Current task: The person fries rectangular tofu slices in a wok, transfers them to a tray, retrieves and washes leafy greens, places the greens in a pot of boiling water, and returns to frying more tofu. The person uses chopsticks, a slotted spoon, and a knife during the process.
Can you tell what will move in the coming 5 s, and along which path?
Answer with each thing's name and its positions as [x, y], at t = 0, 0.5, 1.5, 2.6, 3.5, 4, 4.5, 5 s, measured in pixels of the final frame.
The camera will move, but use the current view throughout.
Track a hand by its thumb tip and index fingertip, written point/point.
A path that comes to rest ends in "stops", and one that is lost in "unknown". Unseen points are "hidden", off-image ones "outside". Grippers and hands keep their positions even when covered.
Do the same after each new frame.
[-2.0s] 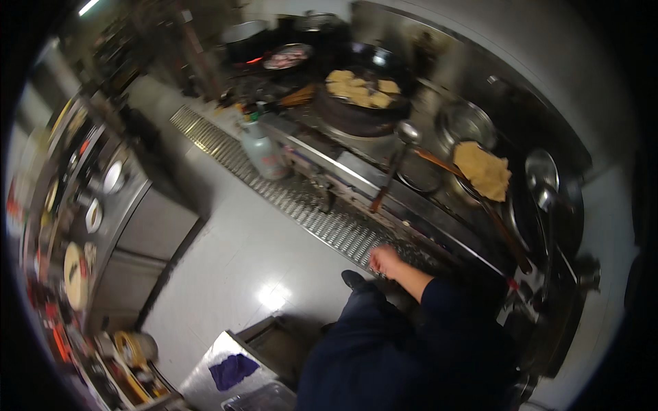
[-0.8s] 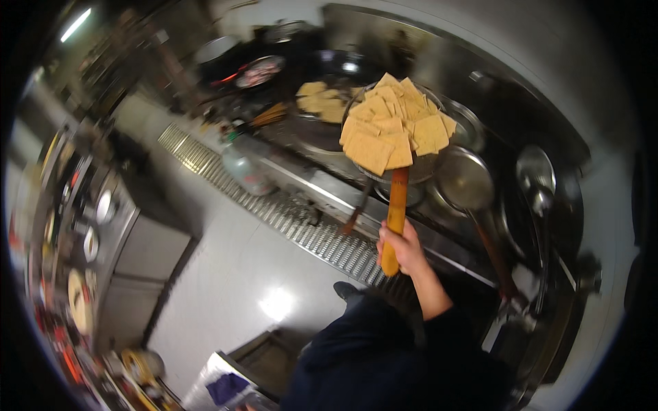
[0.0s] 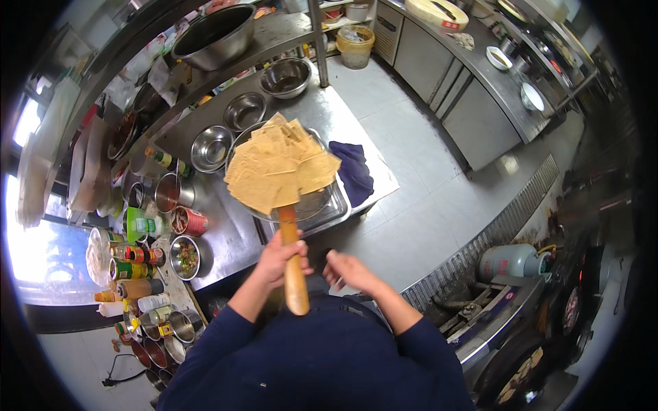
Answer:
wire skimmer with wooden handle: [286, 206] [255, 221] [240, 173] [237, 182] [493, 272] outside stops
pile of fried tofu slices: [280, 164] [279, 185] [293, 175] [288, 171] [372, 206] hidden hidden hidden
rectangular steel tray: [308, 206] [308, 191] [307, 188] [302, 174] [302, 174] hidden hidden hidden
left hand: [303, 246]/[299, 233] [252, 254]/[251, 245] [243, 216]/[238, 206] [243, 225]/[239, 222] [469, 261]/[468, 259] unknown
right hand: [334, 256]/[331, 269] [342, 209]/[345, 208] [342, 207]/[343, 197] [316, 156]/[312, 149] [431, 316]/[420, 319] outside/[437, 396] [476, 285]/[472, 285] [538, 188]/[537, 190]

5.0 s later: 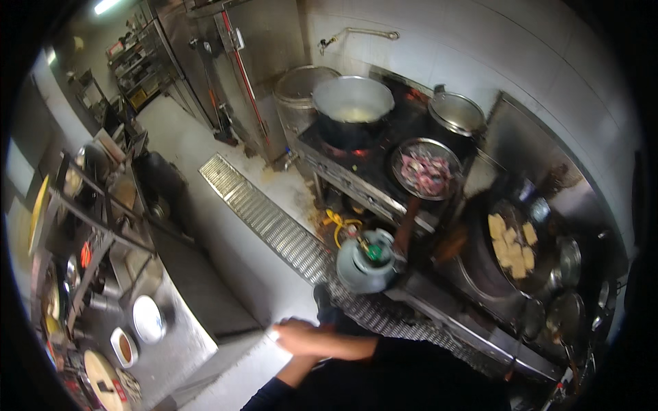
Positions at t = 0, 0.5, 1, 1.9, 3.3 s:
left hand: [333, 338]/[329, 328] [248, 218]/[249, 221] [184, 178]/[186, 182] [153, 97]/[154, 98] [145, 87]/[145, 87]
right hand: [280, 339]/[280, 332] [191, 281]/[189, 282] [277, 169]/[284, 168] [203, 99]/[206, 98] [174, 69]/[180, 67]

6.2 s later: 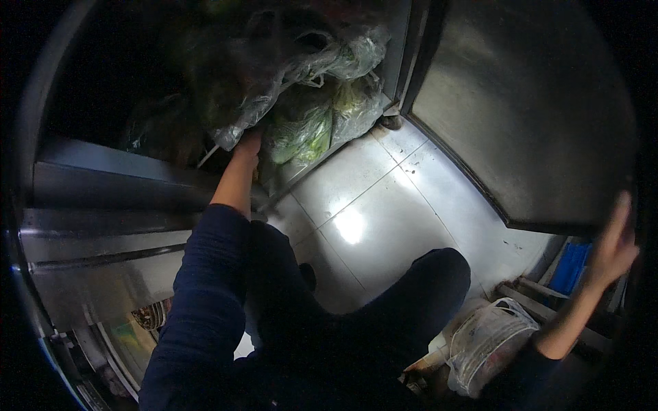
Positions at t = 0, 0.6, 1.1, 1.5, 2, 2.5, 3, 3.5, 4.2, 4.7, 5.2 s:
steel refrigerator door: [524, 118] [513, 157] stops
clear plastic bag of leafy greens: [300, 132] [304, 141] [307, 154] [316, 154] [315, 150] [314, 152] [318, 141] [313, 156] [319, 156] [319, 151] [331, 153]
left hand: [260, 136]/[255, 127] [302, 157]/[298, 147] [289, 152]/[289, 151] [290, 146]/[289, 141] [289, 156]/[292, 151] [267, 160]/[265, 155] [275, 145]/[277, 147] [267, 136]/[275, 141] [234, 140]/[235, 132] [269, 126]/[278, 123] [228, 135]/[231, 126]
right hand: [615, 195]/[628, 176] [298, 154]/[303, 139] [304, 138]/[303, 140] [303, 133]/[301, 136] [296, 154]/[299, 147] [305, 161]/[308, 153] [291, 158]/[291, 143] [289, 141]/[298, 140] [344, 135]/[348, 140] [298, 152]/[313, 155] [391, 131]/[383, 137]

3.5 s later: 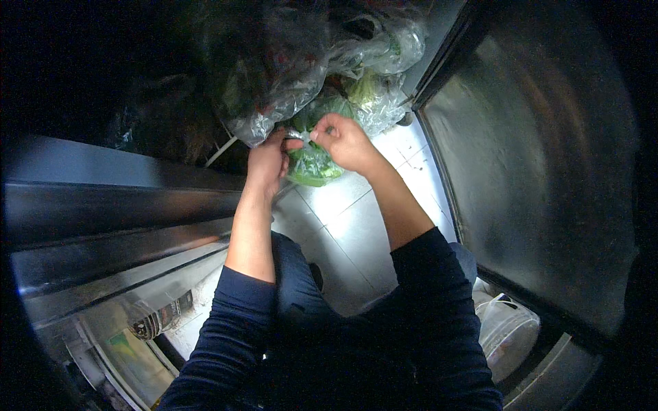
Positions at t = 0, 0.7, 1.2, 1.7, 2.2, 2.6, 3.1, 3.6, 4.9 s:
clear plastic bag of leafy greens: [317, 149] [321, 149] [323, 144] [335, 146] [331, 134] [312, 135] [324, 134] [304, 143] [305, 130]
left hand: [283, 129]/[291, 135] [238, 131]/[240, 122] [288, 118]/[296, 115] [232, 125]/[236, 115] [283, 119]/[276, 110] [329, 168]/[316, 129] [296, 129]/[295, 126] [335, 197]/[330, 182] [290, 145]/[290, 134]
right hand: [310, 135]/[319, 134] [367, 132]/[370, 136] [320, 148]/[333, 151] [414, 130]/[405, 135] [273, 123]/[284, 130] [308, 135]/[313, 128] [321, 154]/[312, 150] [325, 161]/[324, 149] [360, 156]/[359, 144]

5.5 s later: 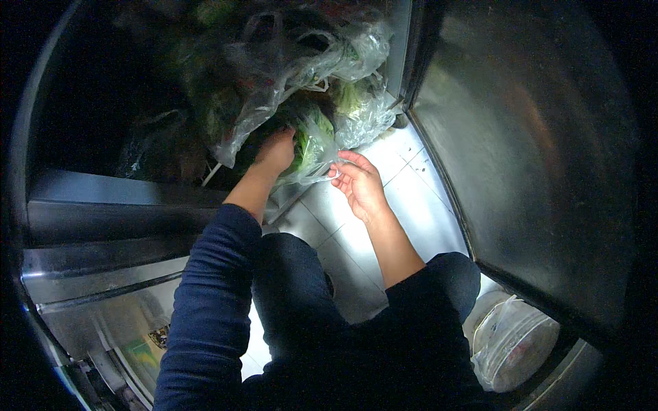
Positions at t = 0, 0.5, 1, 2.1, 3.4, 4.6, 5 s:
bunch of bok choy: hidden [294, 141] [285, 130] [294, 161] hidden hidden hidden
left hand: [293, 139]/[296, 132] [284, 139]/[286, 133] [288, 140]/[277, 123] [289, 164]/[284, 144] unknown

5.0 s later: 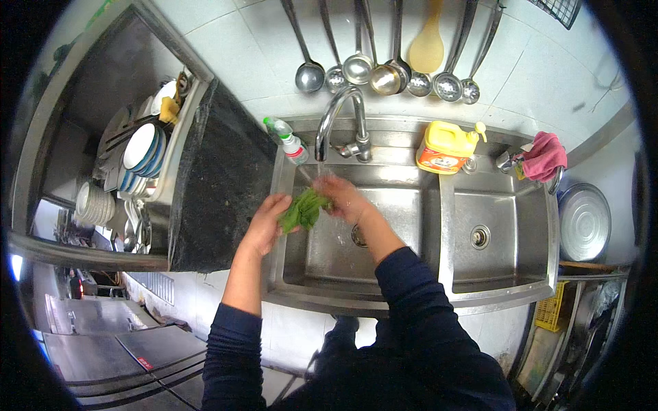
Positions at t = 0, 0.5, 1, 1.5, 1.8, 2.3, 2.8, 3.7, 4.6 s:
steel refrigerator door: hidden hidden hidden [224, 390] [209, 392] [209, 392] hidden hidden hidden
bunch of bok choy: [302, 210] [296, 220] [352, 245] [357, 247] [185, 315] [187, 358] [187, 375] [131, 323] [122, 322]
small patterned bowl: hidden hidden hidden hidden hidden [128, 211] [144, 190] [135, 193] hidden
left hand: [286, 201]/[288, 200] [306, 149]/[310, 154] [303, 148]/[309, 150] [272, 388]/[274, 391] [206, 341]/[183, 332] [187, 355]/[184, 354] [184, 369]/[186, 373] [129, 317]/[130, 317] [122, 316]/[123, 319]
right hand: [320, 197]/[319, 193] [296, 210]/[299, 210] [356, 250]/[357, 244] [353, 250]/[351, 244] [190, 318]/[185, 310] [153, 279]/[151, 271] [151, 177]/[154, 168] [133, 193]/[134, 188] [128, 183]/[129, 182]

